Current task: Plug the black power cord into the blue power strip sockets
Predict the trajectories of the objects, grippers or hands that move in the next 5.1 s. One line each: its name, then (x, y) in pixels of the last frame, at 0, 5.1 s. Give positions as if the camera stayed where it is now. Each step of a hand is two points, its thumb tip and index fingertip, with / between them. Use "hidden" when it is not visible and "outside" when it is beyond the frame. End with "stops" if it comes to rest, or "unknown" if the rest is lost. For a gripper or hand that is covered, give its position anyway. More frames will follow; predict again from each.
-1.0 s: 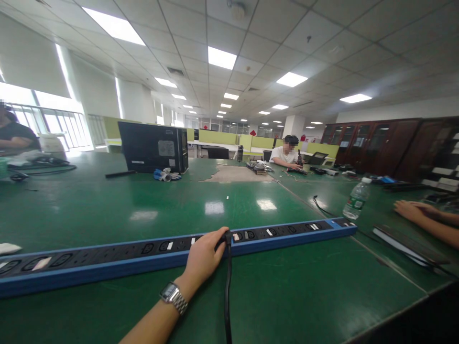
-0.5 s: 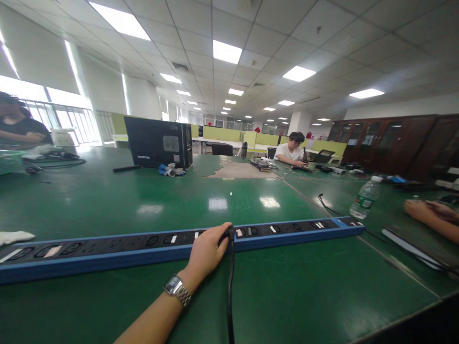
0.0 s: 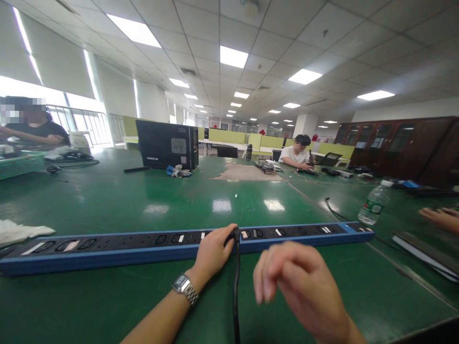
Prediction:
black power cord with plug: (237, 275) (237, 290)

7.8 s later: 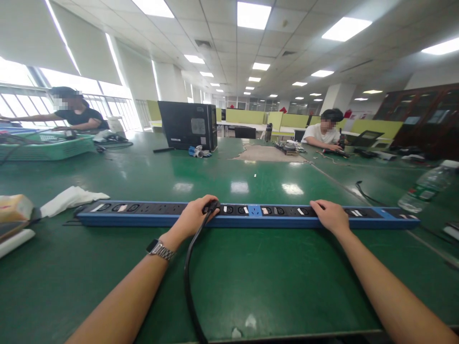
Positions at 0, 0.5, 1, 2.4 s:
black power cord with plug: (187, 262) (227, 255) (245, 259) (309, 260)
left hand: (218, 210)/(217, 204) (247, 204)/(246, 194) (258, 211)/(258, 201) (294, 212)/(294, 206)

